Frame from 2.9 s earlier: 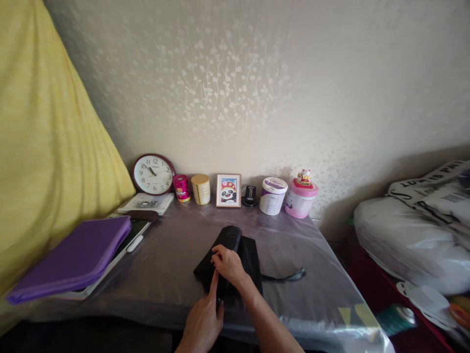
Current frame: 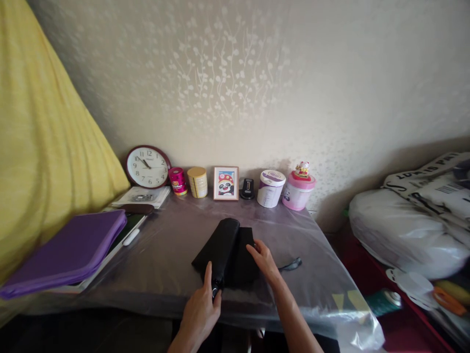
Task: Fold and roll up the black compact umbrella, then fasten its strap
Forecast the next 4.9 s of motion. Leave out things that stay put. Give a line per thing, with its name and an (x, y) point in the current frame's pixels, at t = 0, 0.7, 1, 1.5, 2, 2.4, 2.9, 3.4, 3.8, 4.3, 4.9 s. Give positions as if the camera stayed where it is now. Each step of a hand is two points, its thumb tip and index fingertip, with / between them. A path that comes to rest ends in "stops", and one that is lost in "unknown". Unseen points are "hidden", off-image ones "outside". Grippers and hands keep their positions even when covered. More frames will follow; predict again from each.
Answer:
right hand: (249, 245)/(249, 240) (222, 237)/(226, 229) (219, 239)/(222, 230) (213, 246)/(210, 240) (210, 249)/(206, 247) (218, 247)/(211, 245) (222, 229)/(218, 226) (234, 232)/(231, 224) (255, 240)/(252, 233) (246, 246)/(245, 239) (224, 255)/(224, 243)

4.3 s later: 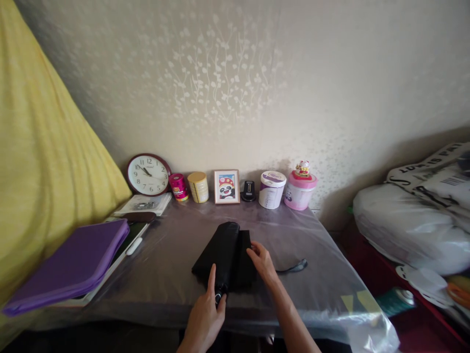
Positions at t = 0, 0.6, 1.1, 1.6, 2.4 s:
right hand: (249, 249)/(248, 242) (227, 260)/(228, 248) (220, 266)/(218, 261) (226, 263)/(218, 262) (231, 236)/(231, 232)

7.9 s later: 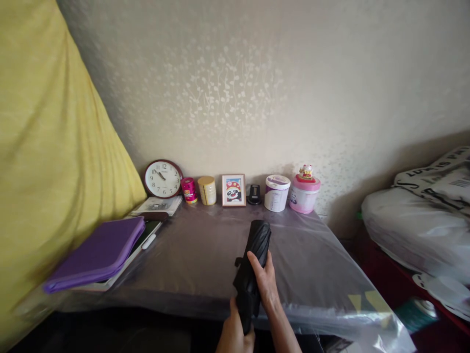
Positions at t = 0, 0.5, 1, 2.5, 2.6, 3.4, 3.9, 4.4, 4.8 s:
black compact umbrella: (253, 270) (250, 270) (250, 274) (237, 259) stops
left hand: (256, 326)/(243, 295) (259, 329)/(255, 314) (259, 328)/(260, 307) (216, 293)/(222, 260) (216, 293)/(221, 261) (214, 292)/(222, 263) (215, 293)/(221, 262) (218, 291)/(220, 264) (223, 294)/(221, 265)
right hand: (252, 253)/(256, 246) (251, 254)/(251, 250) (256, 253)/(250, 251) (242, 265)/(236, 260) (242, 265)/(237, 262) (240, 256)/(233, 256) (234, 251)/(231, 254) (253, 246)/(252, 250) (234, 251)/(230, 245)

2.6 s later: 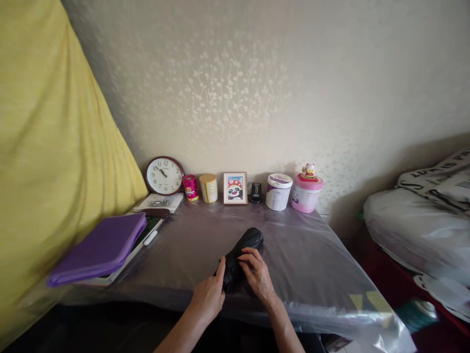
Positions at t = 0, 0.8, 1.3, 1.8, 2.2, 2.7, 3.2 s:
right hand: (244, 263)/(239, 260) (242, 254)/(235, 254) (235, 249)/(233, 252) (255, 244)/(254, 248) (236, 249)/(232, 243) (237, 250)/(233, 252) (243, 250)/(241, 253)

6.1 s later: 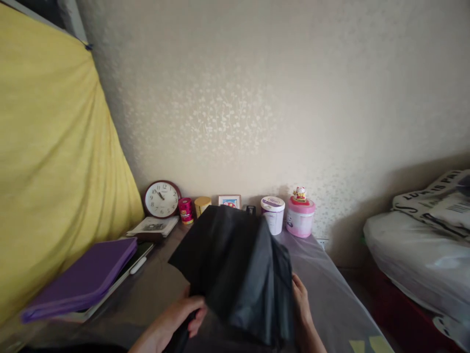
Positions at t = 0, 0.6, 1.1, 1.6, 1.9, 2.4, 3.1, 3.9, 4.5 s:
black compact umbrella: (231, 270) (231, 269) (232, 269) (243, 285) (245, 290) (248, 294) (248, 292) (248, 289) (249, 295)

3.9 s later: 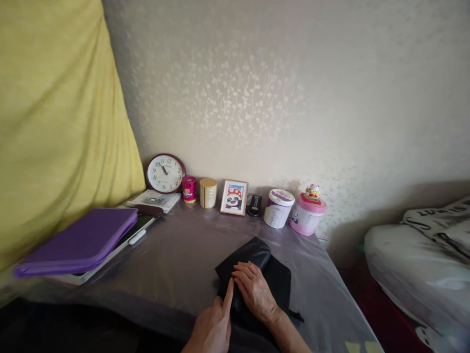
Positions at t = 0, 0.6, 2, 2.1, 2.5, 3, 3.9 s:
left hand: (222, 319)/(232, 282) (223, 319)/(227, 284) (226, 310)/(222, 281) (226, 310)/(223, 281) (226, 307)/(222, 282) (225, 309)/(224, 283) (224, 312)/(230, 283)
right hand: (239, 278)/(232, 274) (250, 245)/(248, 251) (288, 294)/(277, 284) (283, 287)/(272, 279) (255, 252)/(248, 249) (236, 250)/(231, 250) (236, 276)/(229, 272)

